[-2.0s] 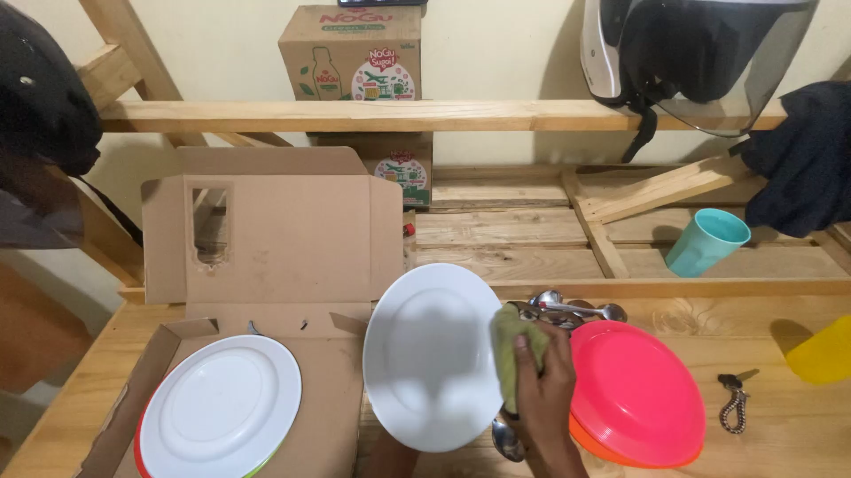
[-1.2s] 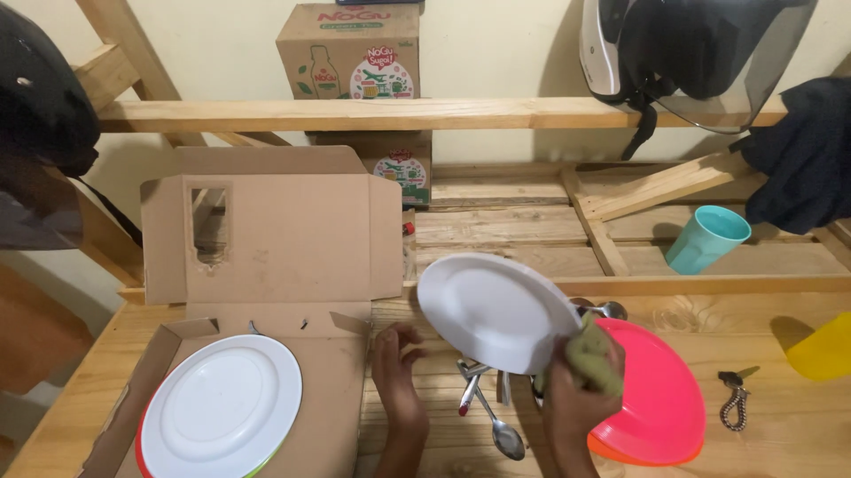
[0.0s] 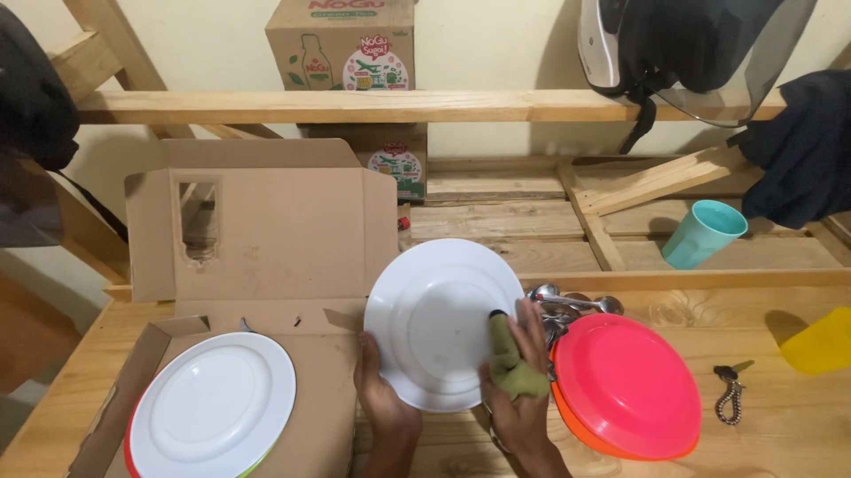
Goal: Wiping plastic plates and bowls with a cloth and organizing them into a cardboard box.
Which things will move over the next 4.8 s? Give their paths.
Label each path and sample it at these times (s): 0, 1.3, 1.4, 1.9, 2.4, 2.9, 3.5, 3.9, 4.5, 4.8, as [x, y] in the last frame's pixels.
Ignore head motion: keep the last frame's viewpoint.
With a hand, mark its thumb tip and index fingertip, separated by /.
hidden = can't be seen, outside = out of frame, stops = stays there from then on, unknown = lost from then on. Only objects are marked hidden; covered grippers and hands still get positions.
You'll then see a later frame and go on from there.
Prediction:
white plastic plate: [443, 324] [509, 323] [495, 321] [450, 310] [458, 330] [479, 359] [522, 342] [460, 320] [482, 339] [499, 341]
green cloth with black trim: [512, 361] [462, 387] [447, 395] [450, 379] [522, 364] [545, 357] [460, 384] [451, 385] [510, 366] [470, 380]
right hand: [481, 365]/[504, 321] [449, 403]/[477, 354] [450, 407]/[455, 363] [451, 396]/[446, 350] [521, 360]/[529, 316] [552, 344]/[560, 304] [460, 398]/[465, 348] [449, 395]/[457, 348] [509, 359]/[531, 317] [470, 381]/[488, 336]

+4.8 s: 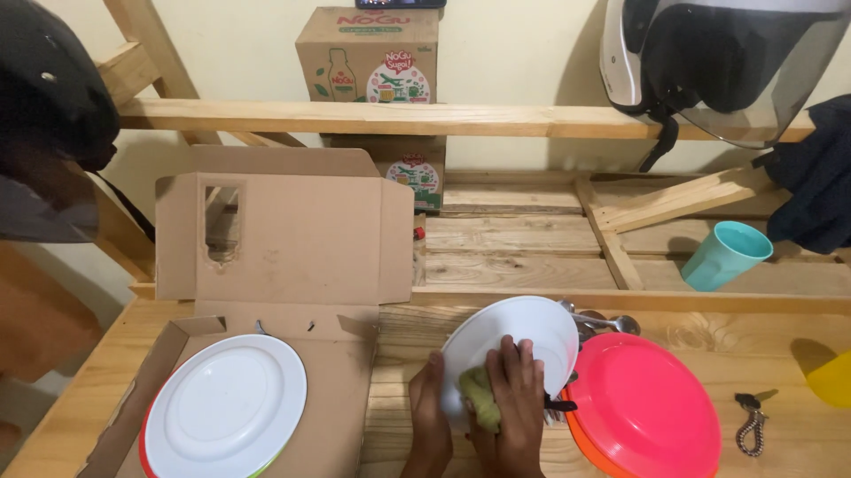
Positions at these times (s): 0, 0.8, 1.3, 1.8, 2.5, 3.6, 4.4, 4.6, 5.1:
white plastic plate: [512, 356] [469, 347] [479, 340] [477, 339] [465, 337] [226, 391] [236, 395] stops
green cloth with black trim: [481, 394] [557, 374] [561, 373] [558, 370] [557, 379] [519, 388] [571, 376] [615, 373] [772, 425]
left hand: [431, 354]/[465, 362] [405, 345]/[402, 328] [525, 430]/[456, 326] [521, 425]/[458, 325] [503, 406]/[433, 321] [262, 422]/[157, 389] [373, 388]/[350, 357] [440, 380]/[423, 355] [643, 448]/[634, 385]
right hand: [481, 395]/[501, 351] [568, 346]/[547, 332] [570, 344]/[555, 325] [569, 345]/[550, 331] [586, 348]/[554, 333] [538, 351]/[498, 344] [605, 346]/[560, 326] [652, 345]/[602, 319] [833, 407]/[769, 366]

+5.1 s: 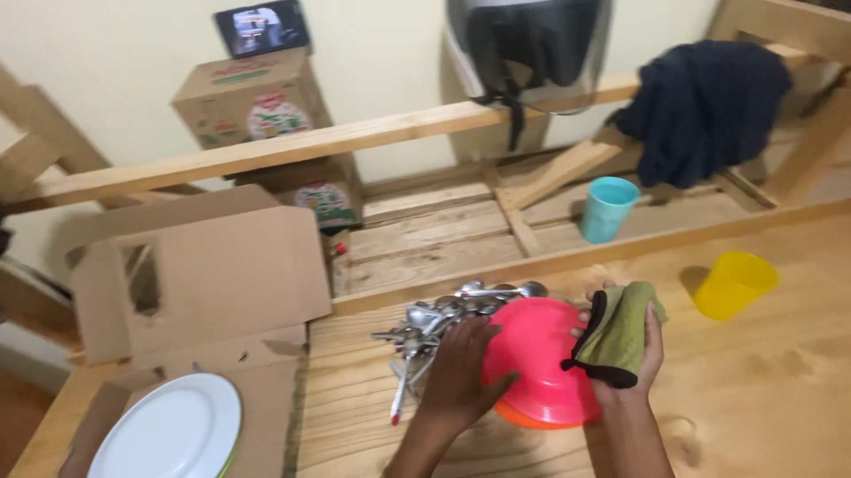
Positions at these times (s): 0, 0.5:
green cloth with black trim: [617, 333] [691, 363]
left hand: [512, 379]/[494, 328] [589, 411]/[551, 311]
right hand: [653, 306]/[609, 285] [738, 338]/[690, 314]

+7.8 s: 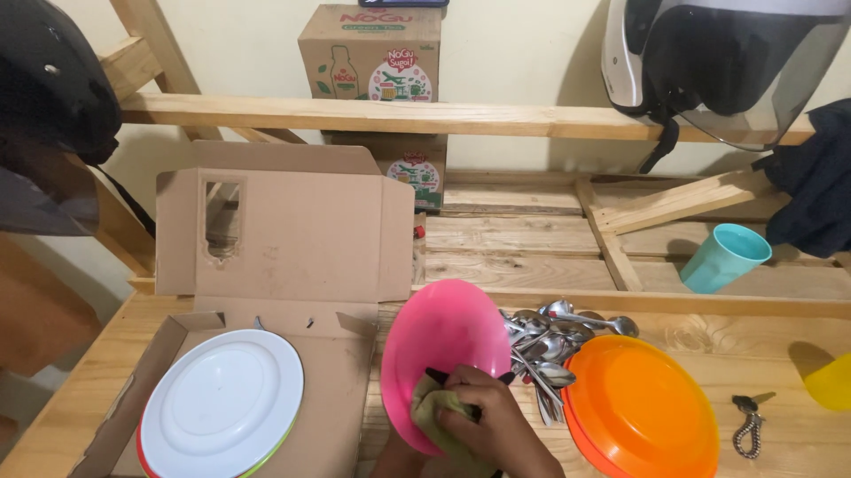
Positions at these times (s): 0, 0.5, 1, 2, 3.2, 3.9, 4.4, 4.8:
green cloth with black trim: [444, 412] [484, 371] [443, 410] [527, 361] [450, 410] [550, 372] [484, 389] [450, 400]
pink plastic plate: [445, 361] [449, 372] [464, 370] [444, 364] [464, 330] [491, 368] [442, 340] [466, 334]
right hand: [444, 415]/[447, 406] [483, 356]/[486, 346] [438, 412]/[440, 396] [512, 346]/[517, 323] [433, 409]/[435, 368] [554, 354]/[554, 299] [476, 382]/[499, 319] [449, 399]/[462, 348]

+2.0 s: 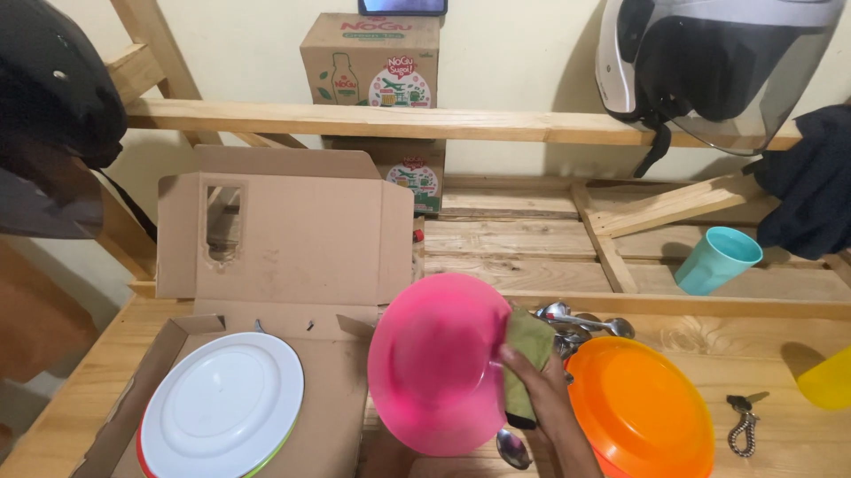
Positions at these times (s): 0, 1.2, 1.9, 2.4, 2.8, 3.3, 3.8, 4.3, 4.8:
green cloth with black trim: [525, 361] [449, 409] [548, 370] [483, 388] [449, 399] [488, 404] [551, 378] [503, 379] [468, 404]
pink plastic plate: [443, 364] [463, 330] [490, 367] [441, 339] [465, 334] [528, 344] [497, 381] [456, 344] [478, 343]
left hand: [400, 341]/[411, 318] [383, 379]/[434, 347] [435, 394]/[458, 390] [365, 352]/[395, 329] [396, 362]/[451, 344] [441, 403]/[489, 378] [455, 394]/[468, 406] [384, 356]/[417, 338] [413, 377]/[451, 364]
right hand: [511, 347]/[515, 323] [433, 408]/[435, 367] [551, 352]/[552, 299] [475, 380]/[497, 319] [448, 398]/[462, 348] [492, 394]/[510, 341] [575, 351]/[567, 299] [520, 363]/[529, 309] [461, 403]/[491, 338]

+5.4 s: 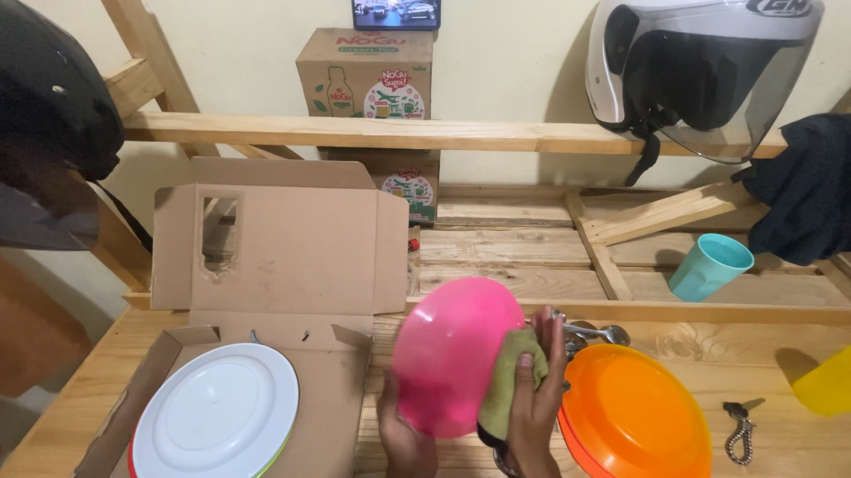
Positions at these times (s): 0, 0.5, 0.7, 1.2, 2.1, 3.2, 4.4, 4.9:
green cloth with black trim: [511, 380] [461, 414] [485, 396] [521, 377] [525, 375] [488, 394] [650, 401] [752, 446]
pink plastic plate: [457, 355] [468, 354] [460, 354] [446, 352] [441, 353] [173, 440] [262, 399] [262, 399]
left hand: [389, 372]/[423, 353] [405, 369]/[444, 354] [390, 367]/[423, 353] [376, 352]/[372, 333] [486, 405]/[418, 329] [263, 424]/[182, 386] [567, 419]/[562, 379] outside/[649, 375]
right hand: [525, 355]/[550, 316] [453, 397]/[471, 345] [491, 369]/[501, 320] [529, 338]/[520, 319] [544, 338]/[529, 321] [500, 349]/[475, 333] [678, 364]/[646, 335] [791, 413]/[757, 378]

